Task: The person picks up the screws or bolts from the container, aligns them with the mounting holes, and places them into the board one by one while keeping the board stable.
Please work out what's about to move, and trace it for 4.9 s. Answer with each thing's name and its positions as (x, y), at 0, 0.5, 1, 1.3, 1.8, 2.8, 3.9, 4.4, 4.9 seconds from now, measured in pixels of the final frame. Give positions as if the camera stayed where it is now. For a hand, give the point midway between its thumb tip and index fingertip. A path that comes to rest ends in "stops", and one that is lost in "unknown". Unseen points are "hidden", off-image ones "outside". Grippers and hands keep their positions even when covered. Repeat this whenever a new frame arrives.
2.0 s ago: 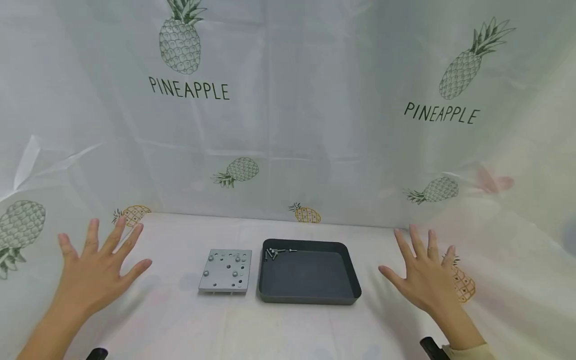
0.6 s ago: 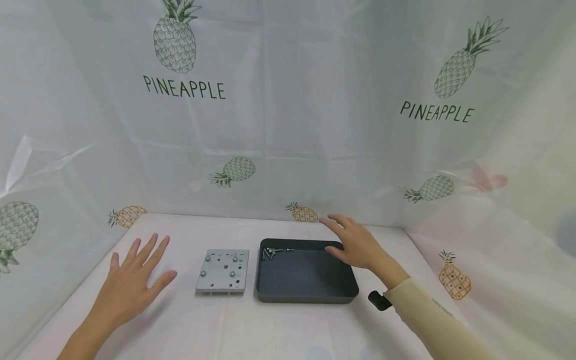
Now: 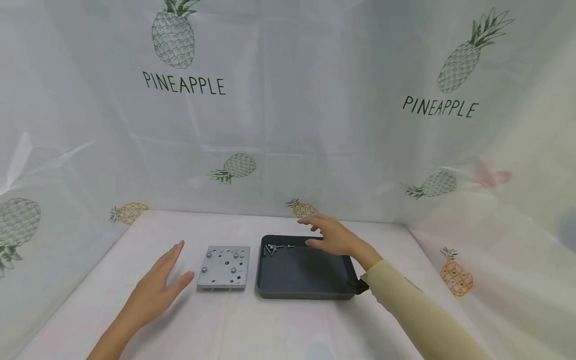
silver hex bolt: (273, 250) (273, 250) (273, 250) (273, 250) (273, 250) (275, 251) (256, 243) (231, 243) (219, 246)
left hand: (185, 260) (190, 263) (199, 269) (201, 271) (203, 274) stops
right hand: (304, 235) (291, 241) (283, 247) (278, 250) (277, 253) (277, 256) (256, 245) (230, 245) (217, 248)

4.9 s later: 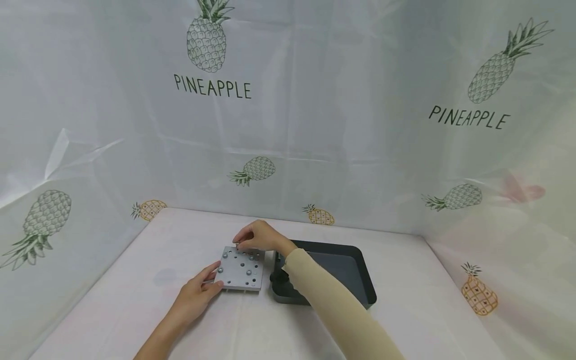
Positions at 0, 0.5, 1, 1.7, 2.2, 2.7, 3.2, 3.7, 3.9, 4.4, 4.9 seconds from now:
right hand: (235, 249) (230, 250) (227, 251) (228, 253) (229, 252) (275, 242) (290, 253) (290, 256) stops

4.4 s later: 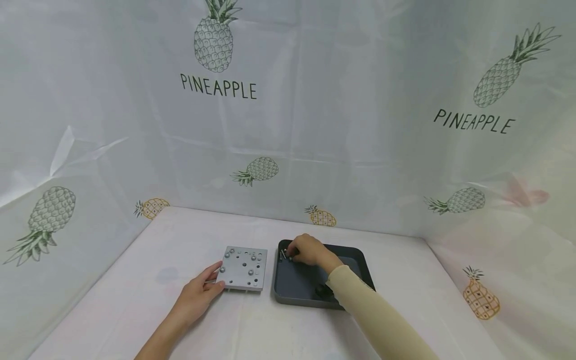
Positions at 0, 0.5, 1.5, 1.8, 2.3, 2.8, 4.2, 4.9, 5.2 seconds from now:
silver hex bolt: (289, 254) (289, 252) (286, 249) (283, 246) (269, 240) (250, 243) (245, 250) stops
right hand: (291, 262) (290, 259) (286, 252) (284, 247) (268, 241) (249, 243) (244, 254) (246, 254) (259, 244)

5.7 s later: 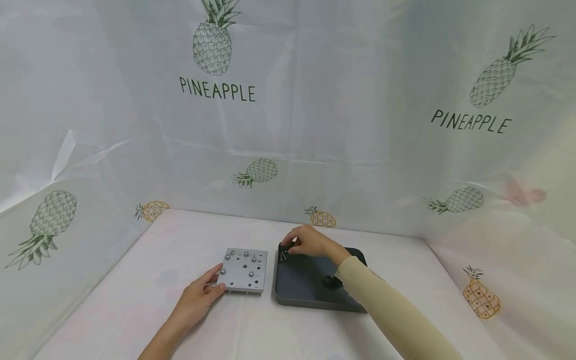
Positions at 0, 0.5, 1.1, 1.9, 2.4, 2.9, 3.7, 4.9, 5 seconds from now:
small silver screw: (284, 257) (284, 257) (284, 260) (284, 262) (285, 263) (285, 263) (286, 260) (264, 251) (261, 250)
right hand: (286, 252) (285, 261) (285, 266) (288, 270) (286, 271) (286, 273) (285, 264) (263, 252) (261, 252)

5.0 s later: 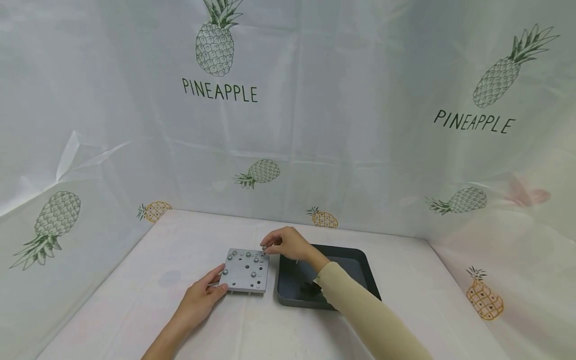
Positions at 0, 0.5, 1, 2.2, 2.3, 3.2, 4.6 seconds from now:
right hand: (263, 252) (262, 255) (261, 256) (303, 258) (303, 259) stops

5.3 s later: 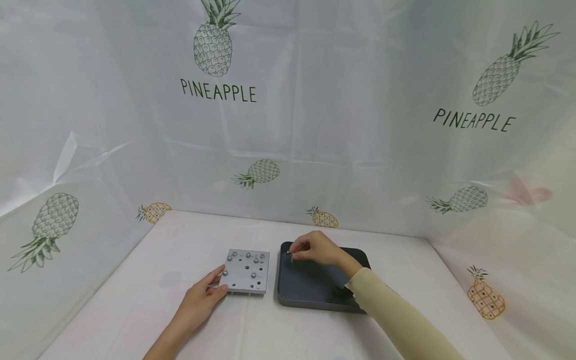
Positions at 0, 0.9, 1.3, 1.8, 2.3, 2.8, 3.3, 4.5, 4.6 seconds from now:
small silver screw: (292, 257) (266, 262) (260, 264) stops
right hand: (292, 259) (266, 264) (260, 269) (260, 270) (260, 272) (290, 251) (312, 259) (313, 263) (313, 264)

